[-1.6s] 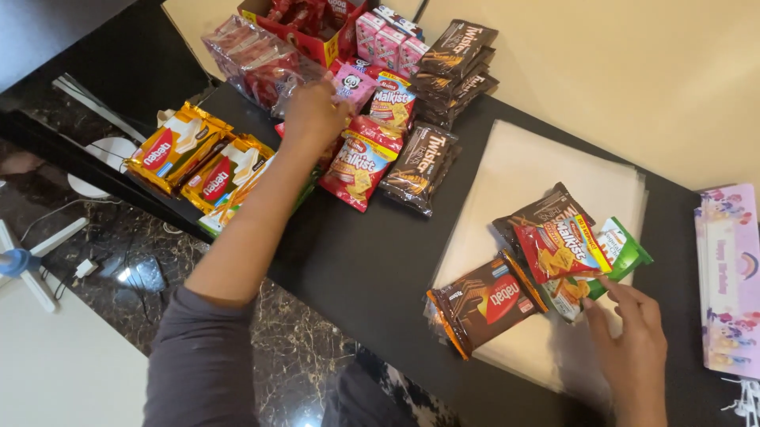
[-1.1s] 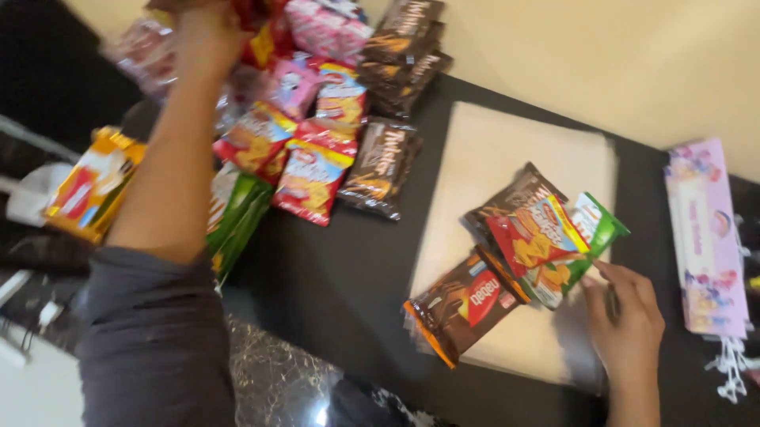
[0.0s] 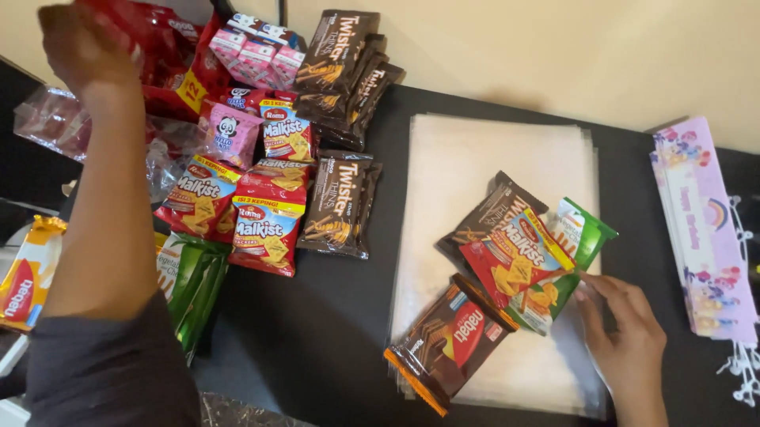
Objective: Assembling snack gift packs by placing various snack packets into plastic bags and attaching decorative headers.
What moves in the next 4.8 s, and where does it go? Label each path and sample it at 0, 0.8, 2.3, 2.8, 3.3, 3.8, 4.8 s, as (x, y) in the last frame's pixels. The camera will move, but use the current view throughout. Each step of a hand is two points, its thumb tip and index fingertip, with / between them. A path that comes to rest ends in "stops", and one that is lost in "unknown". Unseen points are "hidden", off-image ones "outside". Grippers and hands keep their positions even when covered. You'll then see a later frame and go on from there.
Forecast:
small red cookie packet: (125, 30) (479, 188) hidden (441, 180) stops
pink Hello Panda packet: (228, 133) (228, 133) (479, 186) (465, 212) (438, 230) stops
left hand: (89, 19)/(82, 12) (488, 182)/(472, 148) (516, 201)/(469, 141) (479, 248)/(462, 194) (443, 240)/(437, 203) (442, 239)/(436, 203) (440, 238)/(427, 193)
right hand: (584, 294)/(583, 278) (587, 302)/(585, 282) (584, 309)/(581, 285) (567, 307)/(570, 288) (581, 309)/(564, 290) (582, 311)/(556, 295) (448, 201)/(461, 193)

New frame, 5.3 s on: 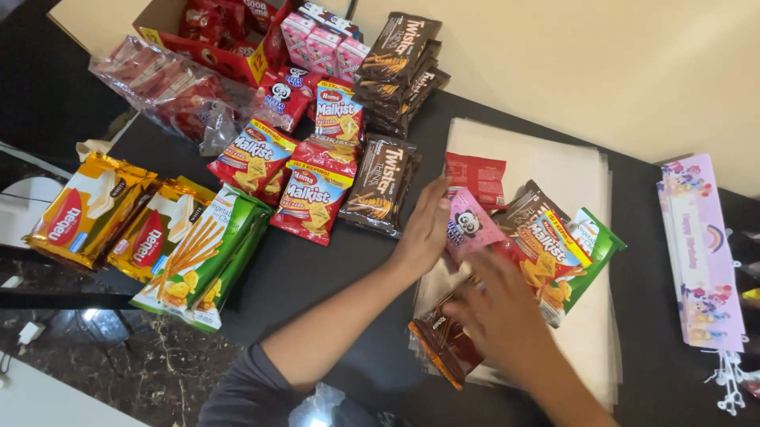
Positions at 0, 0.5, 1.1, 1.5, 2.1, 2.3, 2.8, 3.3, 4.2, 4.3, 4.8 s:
brown Nabati wafer packet: (457, 332) (475, 316) (477, 316) (487, 313) (518, 346) (582, 395) stops
pink milk carton: (351, 59) (351, 59) (350, 47) (355, 34) (448, 97) (526, 292) (519, 325) (564, 315) (653, 327) (654, 328) (684, 349)
left hand: (444, 202)/(451, 179) (420, 158)/(428, 142) (346, 57)/(364, 40) (332, 43)/(358, 27) (422, 91)/(423, 61) (533, 274)/(532, 211) (533, 255)/(535, 239) (485, 228)/(478, 194) (471, 225)/(467, 199) (474, 223)/(469, 197) (466, 212)/(449, 203)
right hand: (445, 305)/(459, 286) (438, 370)/(444, 339) (466, 346)/(464, 323) (471, 346)/(467, 328) (494, 338)/(502, 321) (515, 362)/(594, 325) (494, 327)/(554, 284) (534, 311)/(595, 284) (615, 303)/(647, 282) (614, 292)/(657, 276) (582, 275)/(601, 266)

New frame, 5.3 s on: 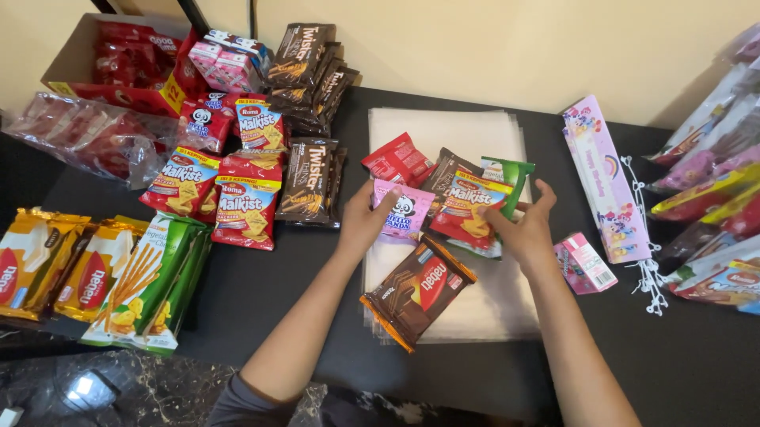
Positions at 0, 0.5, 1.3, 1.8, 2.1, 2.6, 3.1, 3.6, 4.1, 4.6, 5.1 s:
dark brown Twister packet: (444, 178) (443, 186) (423, 175) (471, 194) (438, 191) (442, 185) (511, 173) (481, 197) (660, 372) (683, 414) (724, 380)
red Malkist cracker packet: (470, 208) (476, 180) (451, 185) (504, 172) (468, 199) (472, 198) (557, 168) (529, 210) (711, 370) (742, 377) outside
green vegetable stick packet: (501, 196) (482, 175) (465, 169) (515, 153) (476, 167) (485, 164) (554, 153) (531, 165) (744, 329) outside outside
small red cookie packet: (398, 163) (398, 163) (398, 163) (398, 163) (398, 163) (398, 163) (389, 170) (396, 164) (461, 191) (621, 352) (652, 348)
pink Hello Panda packet: (401, 211) (413, 220) (421, 235) (406, 206) (406, 201) (424, 201) (486, 166) (461, 227) (639, 353) (668, 371) (708, 359)
left hand: (405, 191)/(397, 192) (413, 204)/(407, 194) (422, 215)/(420, 212) (396, 189)/(397, 187) (397, 187)/(398, 182) (392, 187)/(406, 181) (390, 202)/(386, 171) (387, 192)/(393, 165) (429, 216)/(444, 190) (564, 349)/(611, 342) (548, 346)/(566, 310)
right hand: (481, 212)/(541, 182) (486, 179)/(486, 180) (453, 192)/(474, 171) (512, 174)/(502, 163) (481, 210)/(467, 188) (483, 211)/(472, 184) (569, 169)/(553, 153) (545, 221)/(527, 188) (723, 384)/(715, 351) (747, 386)/(745, 380) outside

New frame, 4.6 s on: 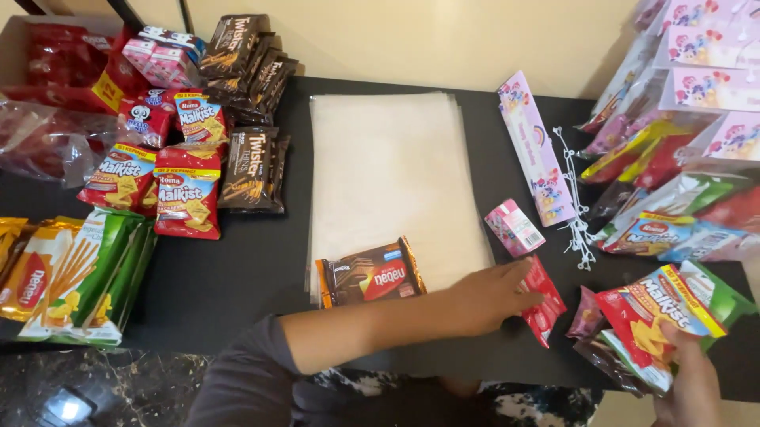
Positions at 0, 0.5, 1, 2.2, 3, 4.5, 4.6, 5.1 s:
brown Nabati wafer packet: (372, 282) (372, 282) (380, 281) (564, 329) (631, 294) (560, 296) stops
dark brown Twister packet: (608, 356) (639, 319) (643, 300) stops
red Malkist cracker packet: (659, 318) (682, 291) (696, 275) (691, 271) stops
green vegetable stick packet: (683, 318) (677, 312) (666, 282) (658, 278) stops
small red cookie packet: (538, 300) (497, 292) stops
pink Hello Panda packet: (587, 316) (616, 300) (617, 310) stops
left hand: (501, 308)/(540, 296) (483, 305)/(495, 269) (385, 320)/(387, 251) (540, 341)/(529, 280) (400, 304)/(411, 272) (403, 240)/(402, 250) (404, 249)/(408, 251) (362, 256)/(411, 237)
right hand: (663, 325)/(665, 321) (706, 306)/(693, 308) (699, 304)/(737, 322) (587, 357)/(644, 294) (630, 321)/(663, 314) (524, 319)/(545, 280) (490, 313)/(495, 286) (406, 299)/(409, 270)

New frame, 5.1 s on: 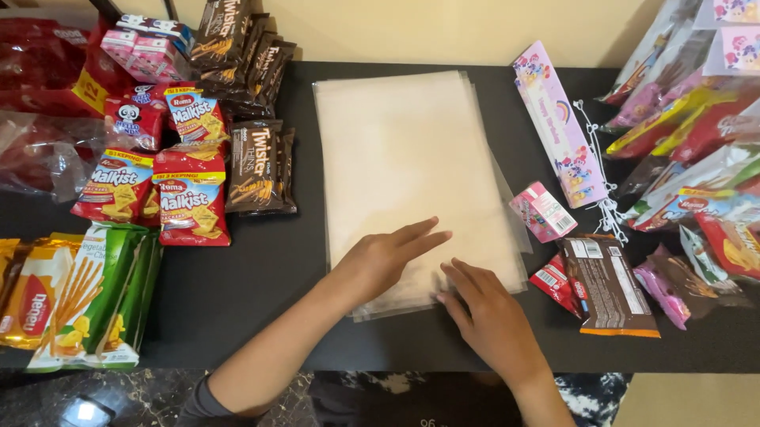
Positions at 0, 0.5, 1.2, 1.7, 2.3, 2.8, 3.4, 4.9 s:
brown Nabati wafer packet: (609, 285) (609, 285) (605, 284) (478, 331) (476, 267) (413, 242) (400, 180) (387, 115)
left hand: (391, 255)/(446, 233) (406, 255)/(431, 243) (415, 257)/(442, 236) (386, 273)/(449, 248) (404, 267)/(454, 252) (415, 282)/(469, 270) (433, 281)/(471, 280) (445, 284)/(471, 277)
right hand: (442, 298)/(442, 267) (511, 308)/(510, 286) (624, 295)/(664, 274) (526, 366)/(511, 360) (483, 290)/(471, 287) (441, 290)/(429, 271) (406, 231)/(411, 192) (380, 191)/(392, 155)

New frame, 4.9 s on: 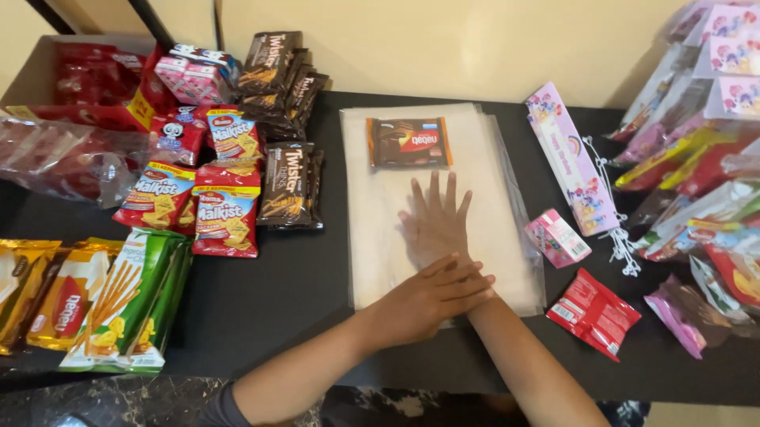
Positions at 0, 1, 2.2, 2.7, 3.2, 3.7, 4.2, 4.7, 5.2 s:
dark brown Twister packet: (695, 310) (695, 310) (679, 309) (513, 330) (461, 283) (434, 243) (413, 188) (415, 180) (419, 184)
left hand: (466, 303)/(491, 297) (438, 299)/(491, 299) (435, 303)/(489, 298) (432, 303)/(494, 295) (447, 303)/(493, 293) (463, 306)/(491, 301) (468, 308)/(490, 302) (442, 302)/(494, 297) (438, 301)/(493, 296)
right hand: (400, 214)/(412, 181) (663, 344)/(700, 342) (710, 336)/(715, 322) (548, 341)/(541, 319) (483, 318)/(485, 301) (441, 292)/(441, 255) (413, 234)/(414, 200) (411, 222)/(414, 193) (419, 224)/(423, 192)

